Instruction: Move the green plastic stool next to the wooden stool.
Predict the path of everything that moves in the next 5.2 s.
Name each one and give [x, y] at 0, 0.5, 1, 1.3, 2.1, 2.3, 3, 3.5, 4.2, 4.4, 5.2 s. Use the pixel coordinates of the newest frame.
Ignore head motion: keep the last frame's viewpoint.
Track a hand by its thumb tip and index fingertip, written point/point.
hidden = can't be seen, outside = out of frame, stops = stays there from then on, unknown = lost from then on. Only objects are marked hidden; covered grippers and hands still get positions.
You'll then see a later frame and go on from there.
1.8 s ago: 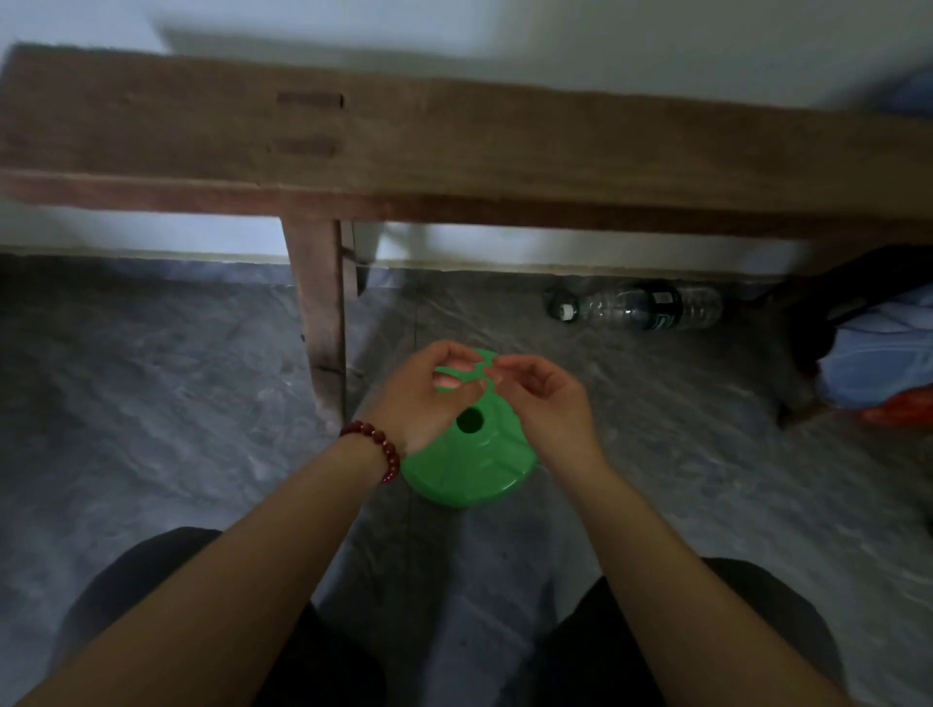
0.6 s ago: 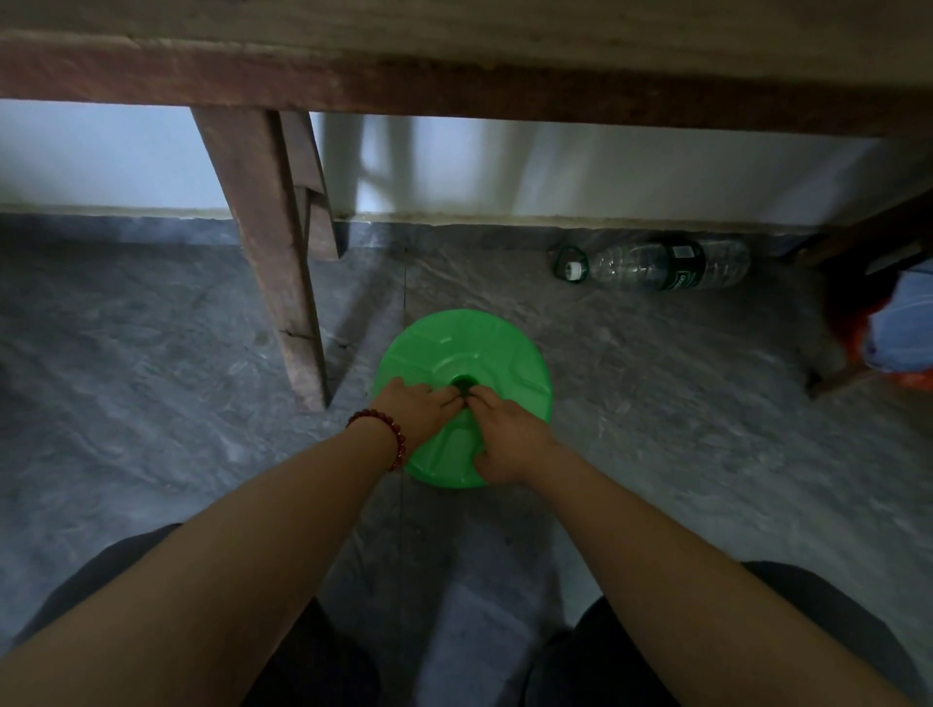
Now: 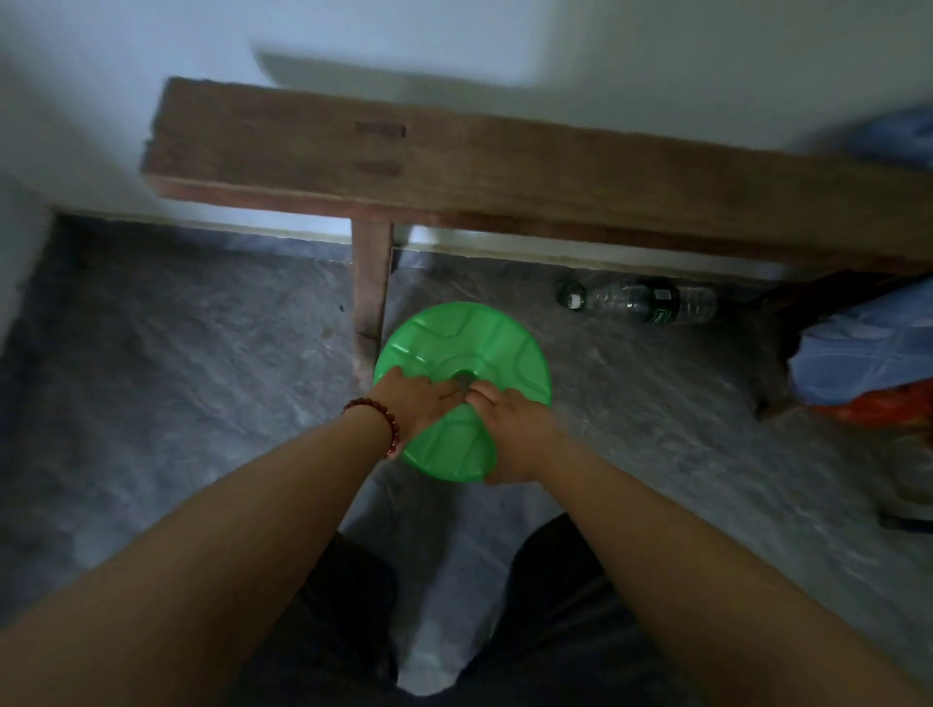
left hand: [402, 432]/[470, 379] outside/[238, 137] unknown
right hand: [472, 471]/[467, 393] [426, 694]/[205, 152] unknown

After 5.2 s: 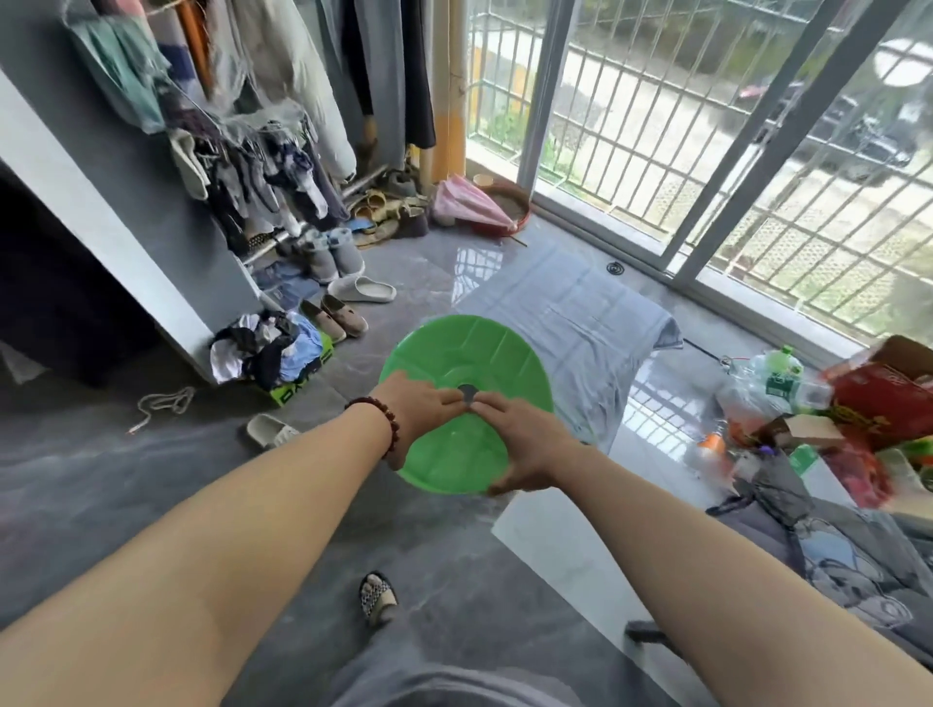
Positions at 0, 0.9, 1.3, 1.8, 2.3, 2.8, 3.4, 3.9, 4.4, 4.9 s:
green plastic stool: [465, 399] [381, 210] [393, 166] [408, 146] [423, 187] [430, 250] [428, 293] stops
left hand: [397, 457]/[471, 394] [333, 233]/[382, 193] [351, 180]/[395, 149] [365, 142]/[407, 129] [390, 177]/[424, 168] [406, 241]/[431, 237] [408, 284]/[428, 282] [413, 289]/[431, 288] [415, 291]/[428, 280] [421, 293]/[422, 272]
right hand: [486, 491]/[467, 398] [392, 250]/[376, 194] [403, 196]/[391, 149] [402, 165]/[407, 127] [415, 197]/[423, 169] [420, 259]/[429, 237] [420, 301]/[427, 284] [418, 306]/[429, 289] [432, 292]/[443, 284] [433, 293]/[458, 291]

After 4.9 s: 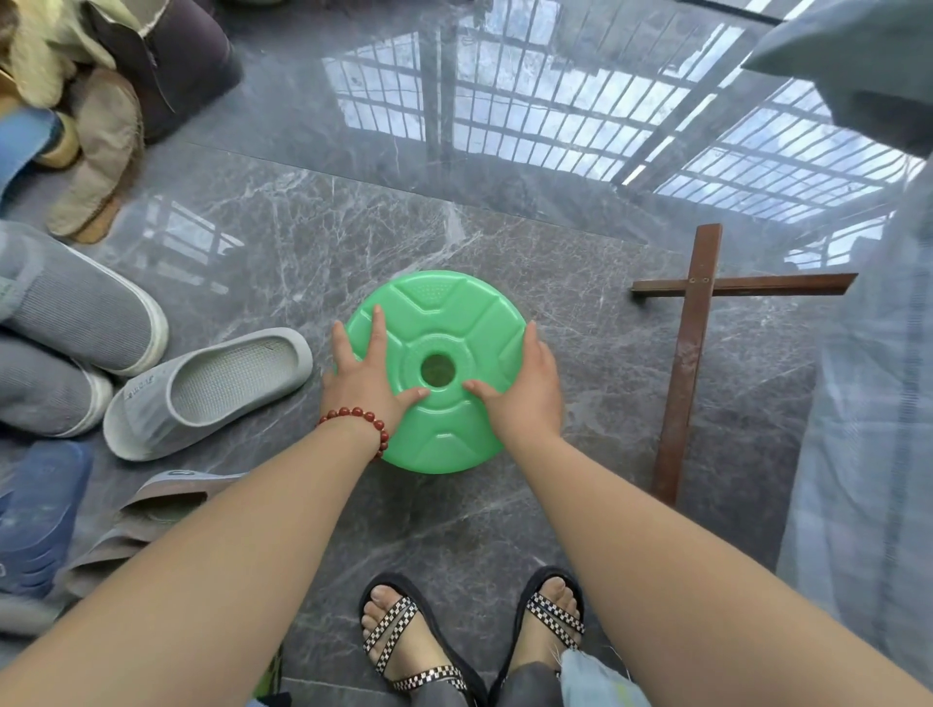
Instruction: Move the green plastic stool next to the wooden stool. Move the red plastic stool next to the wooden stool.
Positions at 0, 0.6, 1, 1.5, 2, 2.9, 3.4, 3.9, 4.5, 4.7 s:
left hand: [426, 388]/[377, 304] [422, 368]/[398, 274] [447, 348]/[403, 235] unknown
right hand: [468, 378]/[536, 318] [455, 376]/[530, 332] [434, 335]/[521, 281] unknown

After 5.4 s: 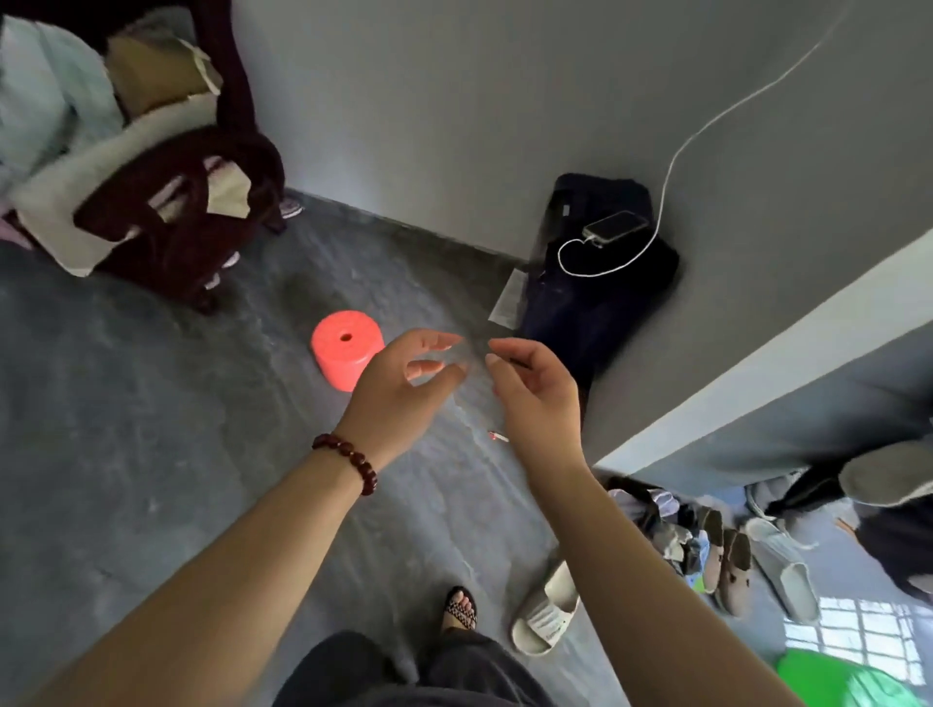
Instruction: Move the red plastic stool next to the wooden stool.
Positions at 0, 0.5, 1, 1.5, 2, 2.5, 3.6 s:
left hand: [465, 354]/[463, 330] [346, 231]/[348, 210] [239, 134]/[241, 116] [267, 50]/[266, 36] [287, 25]/[289, 11] [266, 19]/[274, 12] [319, 212]/[324, 206]
right hand: [489, 357]/[487, 344] [365, 230]/[357, 217] [255, 137]/[243, 120] [277, 58]/[270, 42] [304, 31]/[303, 24] [280, 32]/[284, 25] [325, 216]/[325, 214]

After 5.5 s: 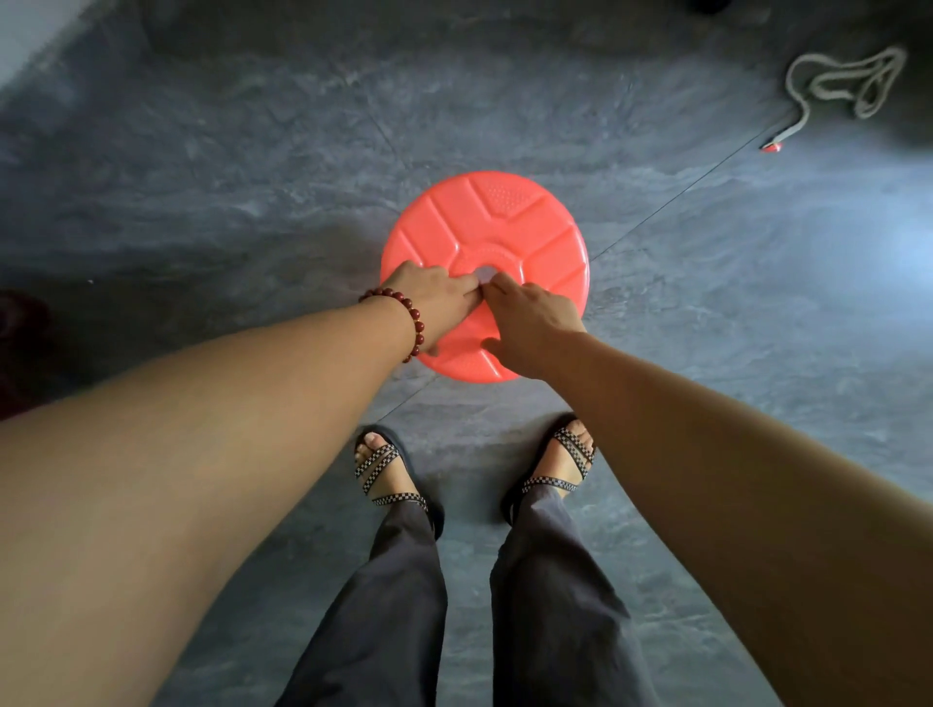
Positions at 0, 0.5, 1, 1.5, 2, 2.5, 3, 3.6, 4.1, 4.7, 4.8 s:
red plastic stool: [485, 277] [487, 165] hidden hidden hidden hidden hidden hidden hidden hidden hidden
right hand: [482, 339]/[482, 284] [487, 338]/[482, 190] unknown

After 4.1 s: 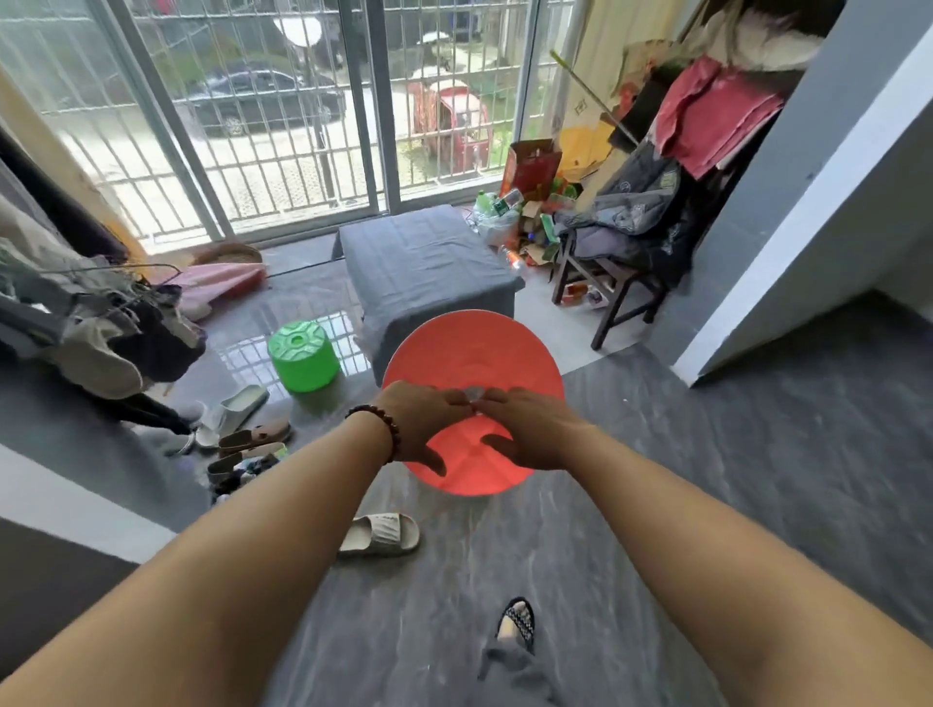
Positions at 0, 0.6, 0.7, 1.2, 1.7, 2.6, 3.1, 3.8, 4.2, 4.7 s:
red plastic stool: [472, 399] [571, 293] [569, 283] [569, 193] [584, 174] [582, 135] [557, 115] [534, 125] [524, 155] [515, 205]
left hand: [447, 471]/[480, 409] [546, 346]/[562, 309] [552, 325]/[576, 287] [550, 228]/[573, 199] [566, 199]/[589, 177] [571, 155]/[585, 139] [548, 132]/[562, 117] [534, 138]/[534, 129] [529, 165]/[525, 159] [516, 208]/[516, 207]
right hand: [485, 435]/[468, 395] [584, 306]/[568, 278] [582, 309]/[566, 287] [576, 211]/[565, 194] [591, 188]/[582, 178] [592, 143]/[581, 139] [571, 123]/[555, 118] [547, 126]/[530, 126] [539, 156]/[522, 157] [527, 206]/[514, 208]

